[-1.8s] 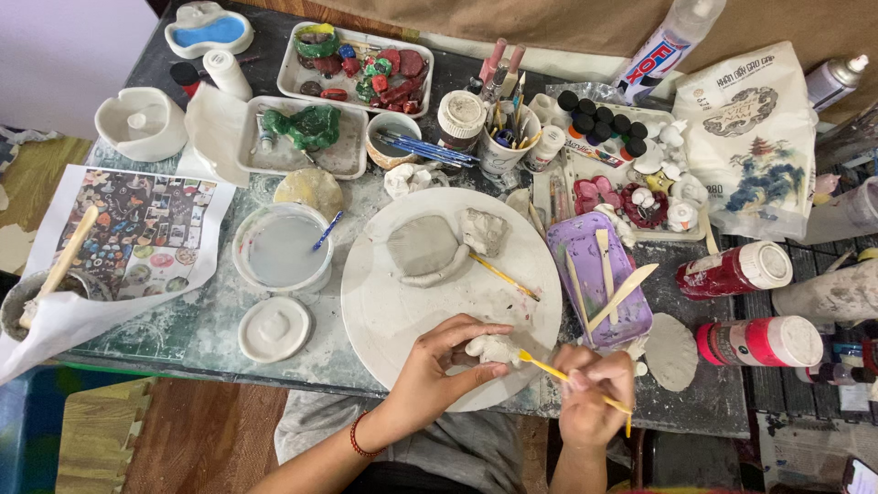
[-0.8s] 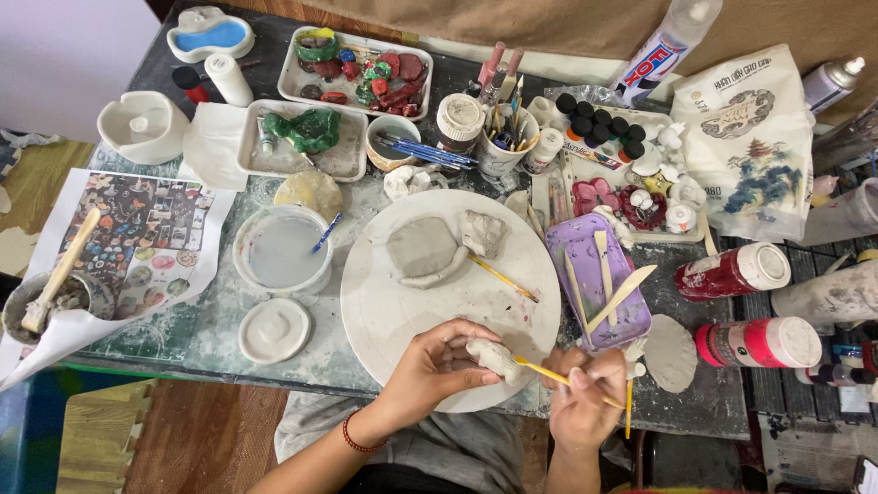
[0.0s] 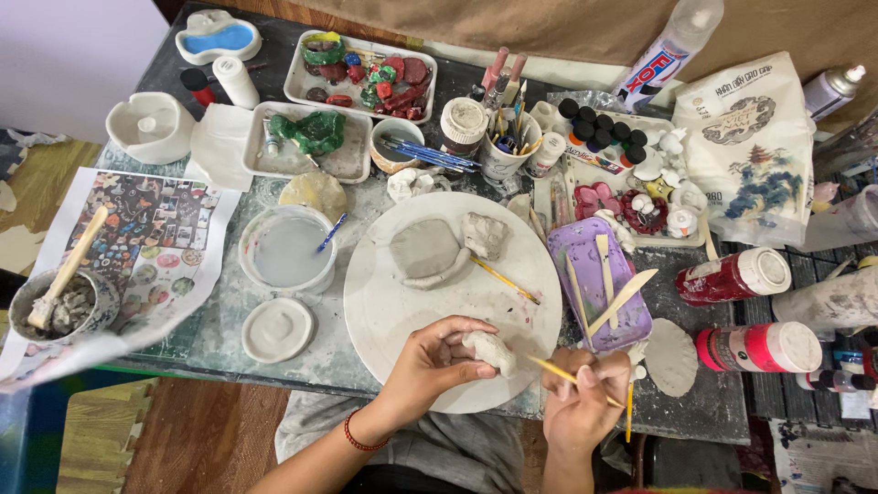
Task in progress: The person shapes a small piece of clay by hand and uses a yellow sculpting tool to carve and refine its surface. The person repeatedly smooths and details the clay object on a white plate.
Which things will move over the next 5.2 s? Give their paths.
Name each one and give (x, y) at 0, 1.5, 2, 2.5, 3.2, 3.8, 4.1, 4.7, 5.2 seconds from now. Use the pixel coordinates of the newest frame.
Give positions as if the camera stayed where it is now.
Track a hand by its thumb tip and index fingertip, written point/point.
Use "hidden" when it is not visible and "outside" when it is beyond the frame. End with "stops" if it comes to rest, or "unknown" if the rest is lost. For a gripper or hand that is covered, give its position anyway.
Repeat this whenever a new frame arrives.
yellow sculpting tool: (575, 380) (571, 367) (580, 375) (586, 380) (569, 393) (541, 406) (568, 400) (567, 369) (586, 375)
left hand: (488, 372)/(495, 333) (496, 374)/(498, 350) (497, 380)/(497, 351) (499, 378)/(498, 343) (494, 375)/(495, 337) (492, 372)/(490, 329) (496, 370)/(492, 332) (499, 382)/(498, 323) (498, 379)/(493, 321)
right hand: (583, 369)/(591, 374) (591, 366)/(583, 359) (601, 371)/(590, 368) (604, 380)/(598, 375) (587, 395)/(584, 381) (551, 419)/(557, 398) (583, 407)/(587, 394) (588, 362)/(579, 364) (608, 370)/(602, 371)

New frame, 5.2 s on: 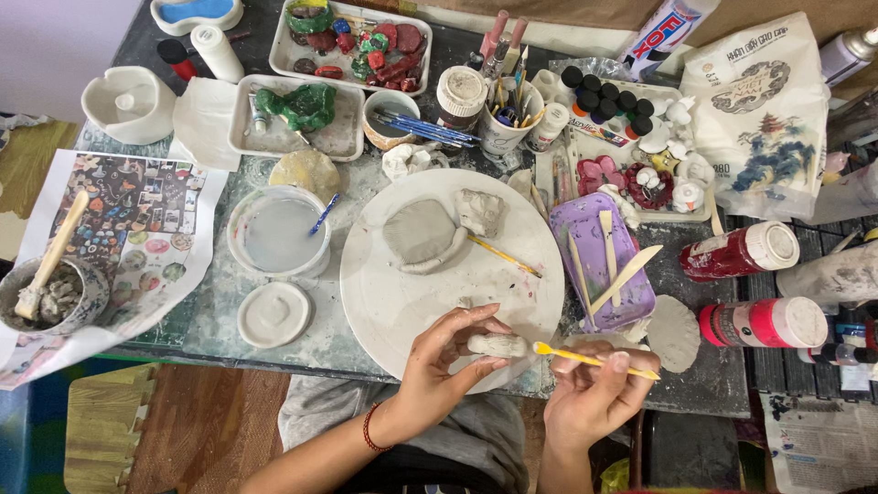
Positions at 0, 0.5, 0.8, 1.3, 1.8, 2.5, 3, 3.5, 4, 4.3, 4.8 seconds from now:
small gray clay figure: (497, 346) (495, 341) (499, 344) (501, 348) (506, 353) (498, 331) (498, 332) (501, 334) (500, 334) (488, 329) (462, 336)
yellow sculpting tool: (595, 361) (589, 371) (596, 363) (580, 351) (595, 349) (600, 378) (584, 368) (558, 365) (583, 367) (574, 361) (526, 347)
left hand: (503, 366)/(498, 307) (500, 363)/(498, 309) (504, 364)/(503, 313) (506, 367)/(506, 315) (507, 371)/(507, 318) (502, 351)/(504, 310) (508, 353)/(507, 312) (510, 355)/(510, 312) (510, 355)/(507, 312) (501, 349)/(491, 303) (475, 354)/(473, 312)
right hand: (619, 356)/(612, 357) (607, 366)/(611, 367) (613, 356)/(616, 358) (605, 342)/(600, 346) (614, 334)/(612, 340) (600, 378)/(608, 370) (586, 357)/(599, 361) (561, 358)/(573, 361) (586, 355)/(597, 360) (568, 360)/(581, 354) (521, 352)/(525, 334)

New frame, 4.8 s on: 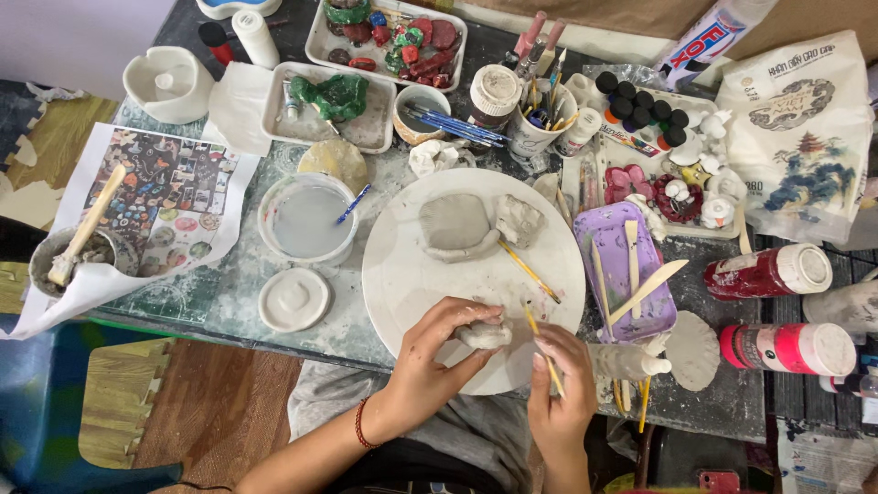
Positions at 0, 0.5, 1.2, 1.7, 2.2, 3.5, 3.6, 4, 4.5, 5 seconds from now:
small gray clay figure: (484, 333) (479, 333) (485, 334) (485, 334) (485, 334) (485, 334) (485, 334) (506, 332) (511, 336) (516, 334)
yellow sculpting tool: (545, 350) (529, 317) (548, 281) stops
left hand: (493, 353)/(495, 311) (485, 354)/(492, 313) (479, 388)/(492, 322) (456, 273)/(453, 245) (459, 302)/(470, 271) (475, 312)/(494, 276) (484, 325)/(505, 292) (501, 375)/(513, 318) (503, 369)/(517, 312) (512, 362)/(523, 311)
right hand: (537, 354)/(543, 337) (539, 344)/(547, 325) (528, 335)/(533, 318) (495, 289)/(497, 263) (496, 307)/(506, 285) (553, 348)/(558, 334) (550, 355)/(558, 344) (561, 357)/(569, 356) (545, 356)/(552, 349) (542, 350)/(547, 341)

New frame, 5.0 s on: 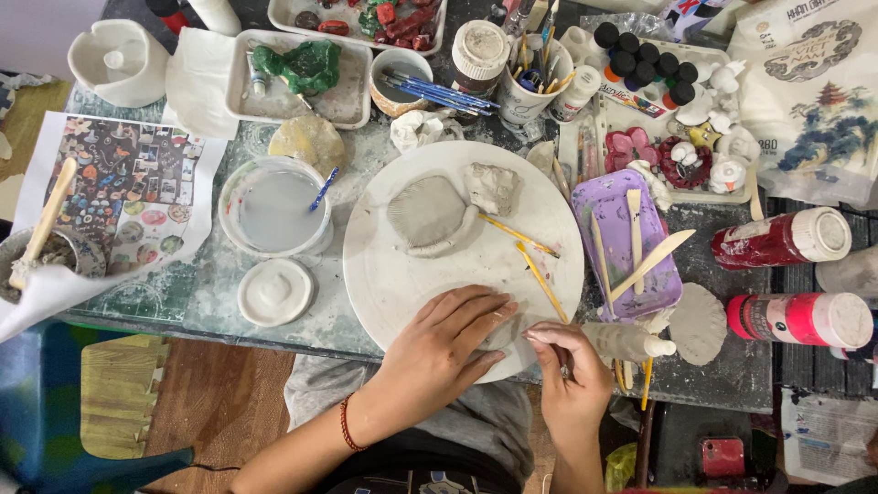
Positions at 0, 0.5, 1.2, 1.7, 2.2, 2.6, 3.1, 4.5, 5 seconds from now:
small gray clay figure: (502, 333) (503, 334) (504, 335) (501, 336) (504, 341) (534, 337) (547, 324) (532, 330) (465, 292)
yellow sculpting tool: (542, 283) (542, 283) (542, 283) (542, 283) (542, 283) (542, 283) (542, 283) (542, 283) (536, 238)
small clear spray bottle: (626, 342) (626, 342) (626, 342) (626, 342) (626, 342) (610, 378) (590, 400) (624, 338) (653, 345)
left hand: (501, 359)/(512, 305) (509, 358)/(512, 300) (507, 362)/(514, 308) (500, 364)/(509, 306) (515, 382)/(515, 288) (553, 373)/(557, 307) (529, 338)/(562, 294) (524, 332)/(546, 312) (462, 301)/(459, 262)
right hand: (535, 341)/(540, 332) (525, 334)/(532, 325) (534, 349)/(530, 331) (538, 323)/(553, 297) (618, 339)/(702, 361) (608, 371)/(692, 360) (551, 383)/(599, 368) (595, 315)/(659, 320) (535, 267)/(549, 239)

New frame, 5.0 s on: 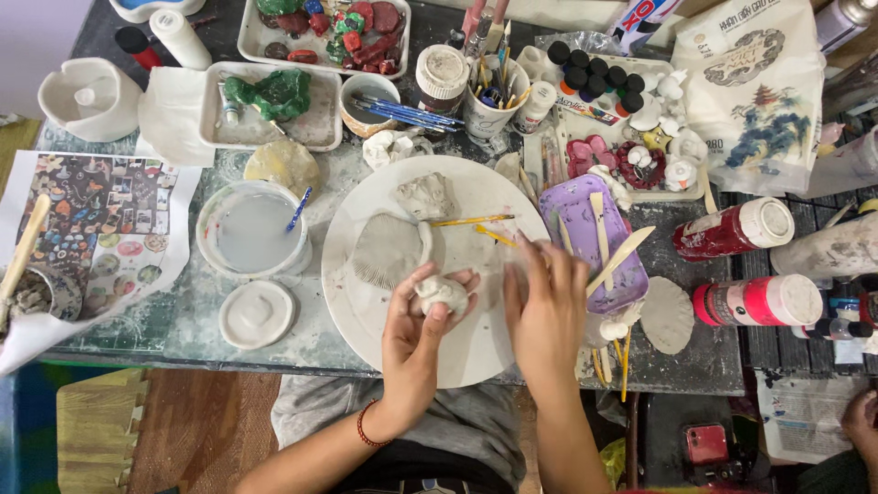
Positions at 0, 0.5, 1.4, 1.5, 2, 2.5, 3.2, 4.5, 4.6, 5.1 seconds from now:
small gray clay figure: (442, 296) (474, 307) (482, 316) (482, 317) (485, 324) (488, 331) (492, 339) (480, 316) stops
yellow sculpting tool: (501, 239) (548, 325) (548, 330) (552, 328) (554, 341) (566, 337) (576, 338) (540, 346) (556, 352) (548, 338)
left hand: (440, 306)/(435, 269) (473, 314)/(481, 289) (475, 318)/(487, 300) (474, 321)/(488, 303) (479, 329)/(491, 307) (480, 336)/(494, 315) (483, 340)/(499, 328) (478, 326)/(470, 303) stops
right hand: (507, 269)/(519, 242) (561, 329)/(564, 322) (575, 320)/(580, 326) (578, 318)/(583, 326) (582, 327)/(586, 333) (590, 323)/(599, 331) (601, 324)/(608, 330) (567, 342)/(575, 345) (578, 342)/(583, 347) (575, 331)/(587, 336)

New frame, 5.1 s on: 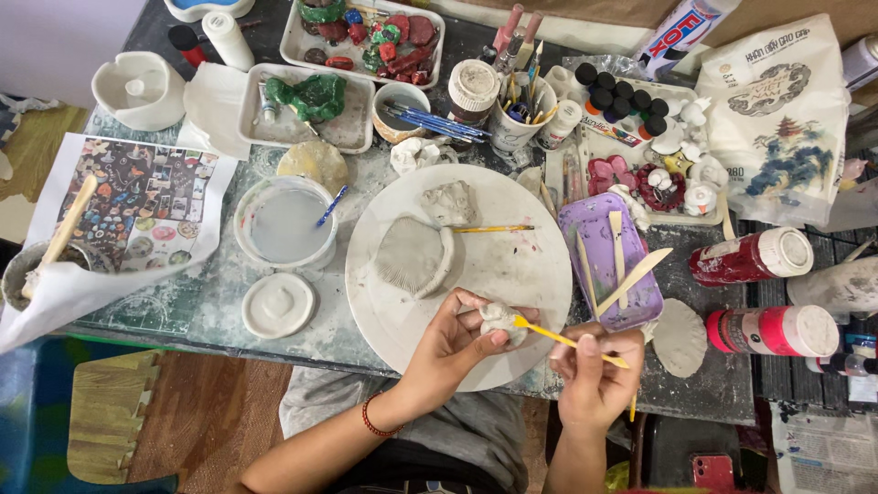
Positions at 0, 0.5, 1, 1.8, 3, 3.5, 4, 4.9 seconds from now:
small gray clay figure: (501, 324) (499, 317) (496, 311) (495, 305) (496, 304) (494, 303) (494, 304) (492, 314)
yellow sculpting tool: (571, 343) (568, 360) (547, 352) (533, 367) (513, 365) (522, 347) (518, 367) (557, 334)
left hand: (500, 336)/(492, 308) (498, 330)/(508, 289) (492, 324)/(503, 286) (465, 303)/(494, 281) (467, 306)/(491, 283) (467, 306)/(491, 282) (465, 305)/(492, 282) (499, 332)/(502, 290)
right hand: (592, 341)/(604, 347) (586, 363)/(596, 363) (563, 362)/(581, 362) (544, 370)/(564, 377) (521, 371)/(542, 378) (531, 364)/(548, 369) (528, 372)/(546, 379) (579, 336)/(588, 334)

